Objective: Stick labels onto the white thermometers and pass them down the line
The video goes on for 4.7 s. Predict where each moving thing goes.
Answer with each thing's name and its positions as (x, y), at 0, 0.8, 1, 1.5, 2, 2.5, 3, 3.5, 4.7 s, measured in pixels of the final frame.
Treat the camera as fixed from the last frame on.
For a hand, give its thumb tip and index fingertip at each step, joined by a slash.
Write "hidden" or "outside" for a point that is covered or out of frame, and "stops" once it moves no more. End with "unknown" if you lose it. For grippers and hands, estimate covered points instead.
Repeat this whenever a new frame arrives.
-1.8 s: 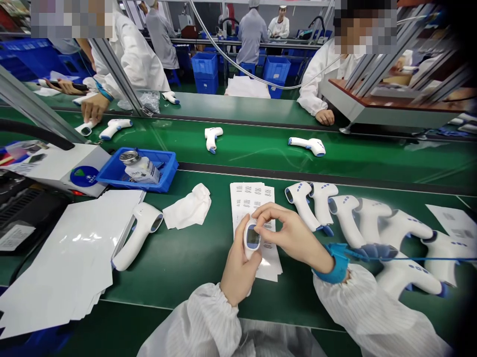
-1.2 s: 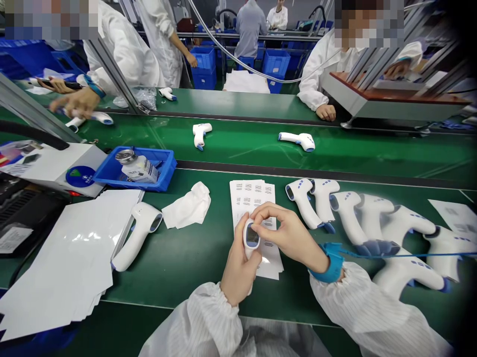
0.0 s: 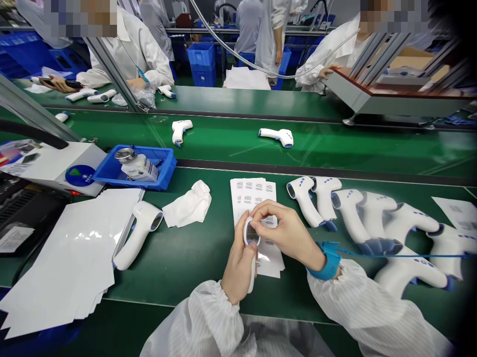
white and blue thermometer: (251, 244) (251, 244) (252, 245) (252, 243) (249, 243) (223, 218) (259, 123) (234, 121) (234, 121)
white and blue thermometer: (278, 136) (278, 136) (278, 136) (278, 136) (278, 136) (278, 136) (278, 136) (175, 110) (245, 239)
left hand: (252, 237)/(247, 213) (245, 229)/(243, 213) (248, 227)/(246, 213) (249, 228)/(247, 213) (262, 246)/(242, 210) (239, 215)/(214, 192) (259, 227)/(256, 203) (231, 202)/(227, 180) (254, 225)/(235, 204)
right hand: (255, 222)/(256, 226) (251, 224)/(245, 219) (260, 220)/(259, 224) (255, 228)/(261, 224) (251, 227)/(250, 220) (239, 237)/(241, 210) (256, 140)/(264, 134) (216, 133)/(216, 125) (258, 245)/(255, 251)

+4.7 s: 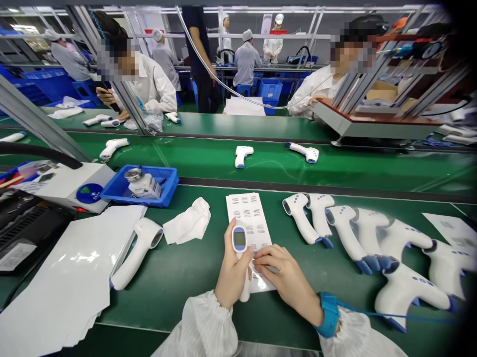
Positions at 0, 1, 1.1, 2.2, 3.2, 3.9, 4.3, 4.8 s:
white and blue thermometer: (241, 250) (243, 248) (243, 248) (242, 248) (238, 244) (231, 229) (239, 247) (232, 221)
left hand: (252, 240)/(234, 220) (254, 246)/(241, 219) (254, 248)/(241, 218) (245, 240)/(240, 221) (238, 231)/(241, 221) (235, 233)/(233, 214) (251, 239)/(241, 213) (256, 244)/(230, 205)
right hand: (257, 262)/(253, 269) (250, 233)/(249, 237) (250, 232)/(248, 235) (247, 230)/(245, 232) (252, 219)/(251, 225) (245, 234)/(250, 226) (239, 233)/(243, 218) (230, 242)/(233, 204)

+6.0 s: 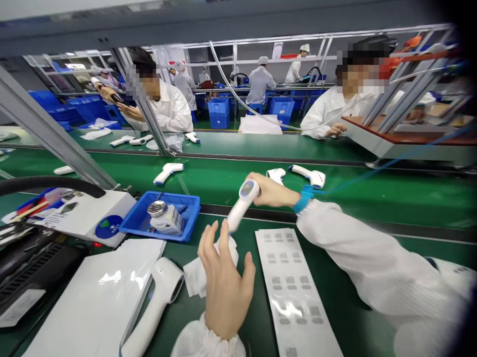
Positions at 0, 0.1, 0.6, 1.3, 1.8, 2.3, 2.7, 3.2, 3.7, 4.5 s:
white and blue thermometer: (243, 203) (262, 248) (288, 315) (292, 306) (292, 306) (291, 307) (293, 309) stops
left hand: (242, 251)/(228, 221) (266, 265)/(246, 221) (308, 304)/(268, 266) (307, 298)/(275, 262) (308, 302)/(275, 261) (307, 303)/(273, 260) (297, 300)/(273, 262) (300, 301)/(276, 265) (289, 288)/(278, 263) (286, 278)/(284, 267)
right hand: (253, 200)/(245, 188) (267, 244)/(258, 235) (309, 277)/(305, 275) (318, 307)/(319, 316) (298, 288)/(301, 293) (297, 283)/(299, 289) (297, 283)/(300, 289) (297, 282)/(298, 288) (296, 283)/(297, 287) (291, 279)/(293, 274)

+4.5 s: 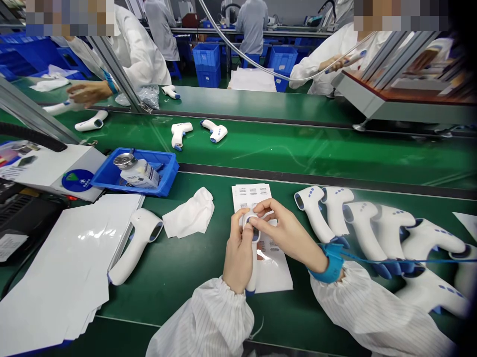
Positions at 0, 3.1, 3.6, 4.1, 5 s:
white and blue thermometer: (252, 242) (162, 222) (140, 254) (190, 254) (258, 255)
white and blue thermometer: hidden hidden (177, 194) (176, 204) (176, 204)
left hand: (249, 218)/(250, 212) (165, 205)/(134, 192) (145, 241)/(100, 213) unknown

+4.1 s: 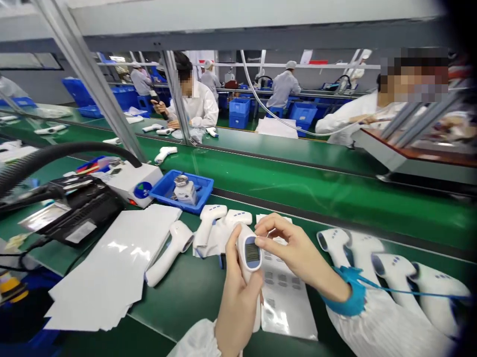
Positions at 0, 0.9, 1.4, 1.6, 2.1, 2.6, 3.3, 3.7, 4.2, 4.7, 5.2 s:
white and blue thermometer: (229, 258) (301, 279) (298, 276) (298, 276) (299, 276) (302, 275) (298, 275) (298, 272) (287, 169) (272, 167) (272, 167)
white and blue thermometer: hidden (331, 182) (331, 182) (331, 182) (331, 182) (331, 182) (331, 182) (331, 182) (331, 182) (311, 170) (286, 279)
right hand: (254, 238)/(256, 238) (292, 272)/(295, 266) (288, 270)/(290, 264) (287, 269)/(290, 263) (288, 269)/(291, 263) (288, 269)/(291, 264) (289, 261)/(291, 253) (290, 247)/(289, 255) (275, 184)/(280, 183) (313, 178)/(316, 171) (299, 274)/(296, 258)

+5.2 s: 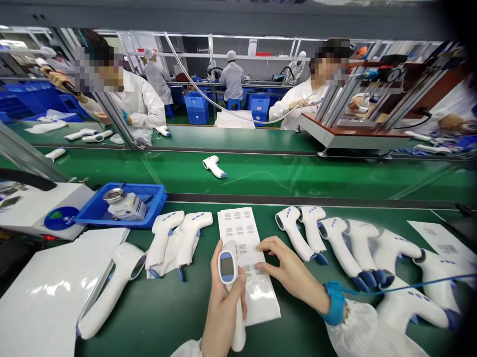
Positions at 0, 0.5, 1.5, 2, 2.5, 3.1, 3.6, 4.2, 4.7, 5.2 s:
white and blue thermometer: (230, 280) (237, 274) (237, 277) (238, 278) (238, 278) (237, 278) (235, 281) (226, 260) (225, 283) (227, 267)
left hand: (245, 259)/(220, 240) (248, 260)/(226, 239) (248, 266)/(229, 238) (247, 268)/(230, 237) (239, 262)/(229, 240) (239, 262)/(229, 240) (232, 247)/(237, 240) (232, 256)/(231, 240) (225, 253)/(223, 237) (253, 278)/(222, 229)
right hand: (258, 262)/(254, 247) (258, 258)/(257, 261) (240, 252)/(241, 254) (240, 251)/(240, 252) (241, 250)/(240, 253) (240, 249)/(241, 253) (237, 243)/(238, 244) (243, 263)/(250, 269) (243, 257)/(245, 245) (228, 271)/(227, 237)

